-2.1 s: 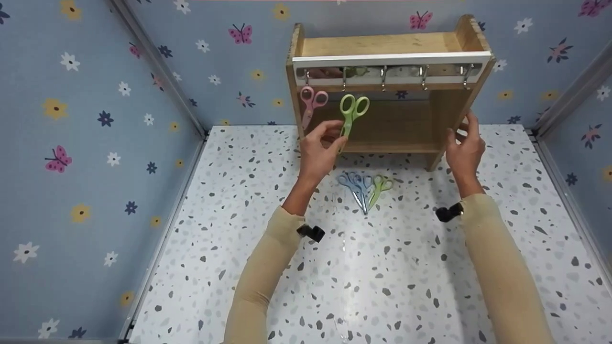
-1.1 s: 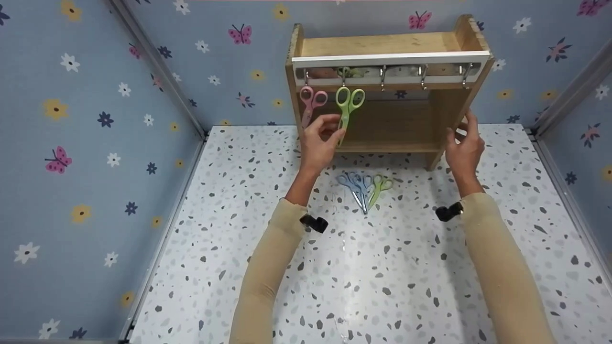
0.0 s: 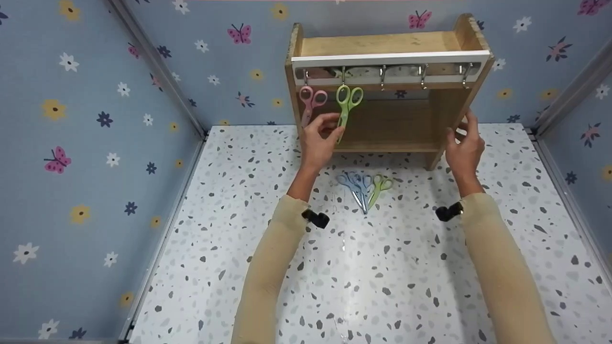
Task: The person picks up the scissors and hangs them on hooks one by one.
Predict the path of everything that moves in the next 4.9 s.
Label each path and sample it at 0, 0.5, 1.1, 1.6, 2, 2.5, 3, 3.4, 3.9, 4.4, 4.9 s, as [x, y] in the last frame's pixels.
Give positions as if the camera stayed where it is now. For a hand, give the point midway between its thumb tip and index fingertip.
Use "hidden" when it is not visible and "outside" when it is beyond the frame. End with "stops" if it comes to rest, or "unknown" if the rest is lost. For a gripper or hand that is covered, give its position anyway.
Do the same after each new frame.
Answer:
left hand: [335, 118] [335, 119] [334, 121] [334, 125] [334, 131] [333, 138] [334, 144] [337, 150] [340, 158] [343, 165] [348, 172]

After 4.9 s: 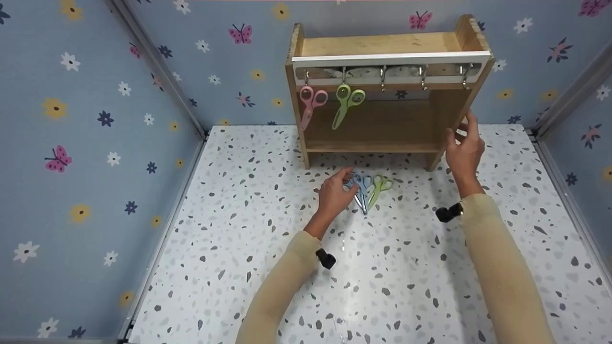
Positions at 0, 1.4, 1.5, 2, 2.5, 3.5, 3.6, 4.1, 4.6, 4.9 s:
left hand: [348, 172] [356, 192] [356, 193] [354, 196] [350, 197] [351, 191] stops

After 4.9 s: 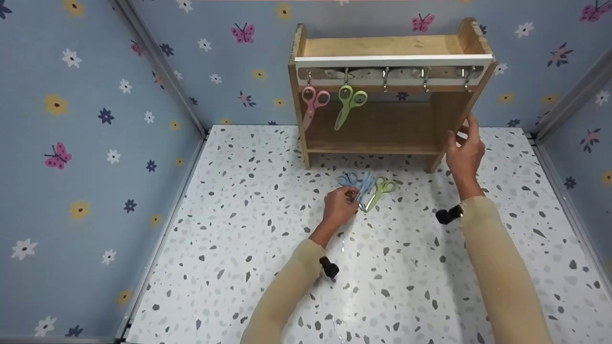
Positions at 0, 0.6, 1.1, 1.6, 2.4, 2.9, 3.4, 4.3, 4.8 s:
light blue scissors with blade cover: [364, 187] [365, 183] [370, 177] [371, 170] [375, 159] [377, 154] [379, 149] [381, 134] [382, 126]
left hand: [351, 192] [352, 188] [356, 183] [357, 177] [361, 168] [361, 162] [363, 157] [366, 144] [367, 136]

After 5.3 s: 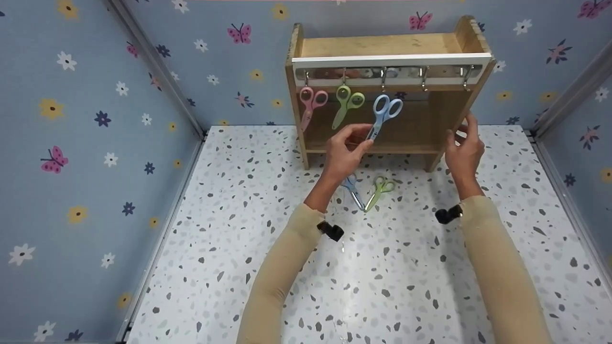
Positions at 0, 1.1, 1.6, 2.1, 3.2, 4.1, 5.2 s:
left hand: [365, 130] [368, 125] [368, 125] [366, 125] [362, 133] [361, 133] [358, 142]

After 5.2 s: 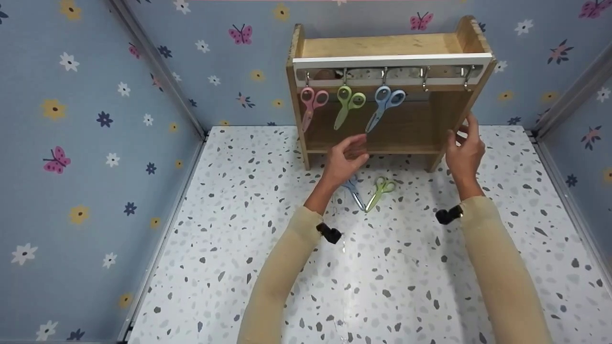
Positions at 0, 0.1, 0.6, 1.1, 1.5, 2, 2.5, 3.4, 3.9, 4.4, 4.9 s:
left hand: [359, 142] [359, 144] [359, 158] [357, 167] [353, 173] [351, 178] [349, 179] [348, 190] [349, 191] [346, 191] [340, 189]

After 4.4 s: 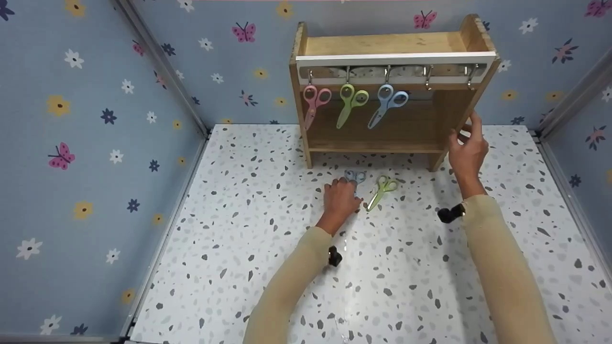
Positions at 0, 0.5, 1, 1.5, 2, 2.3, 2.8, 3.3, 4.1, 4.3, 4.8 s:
blue scissors with bare metal blades: [354, 186] [355, 186] [357, 185] [356, 184] [356, 184] [358, 184] [361, 183] [363, 179] [371, 167] [374, 164] [384, 157]
left hand: [348, 190] [342, 188] [343, 187] [344, 185] [344, 185] [345, 185] [348, 184] [351, 180] [357, 171] [360, 168] [369, 162]

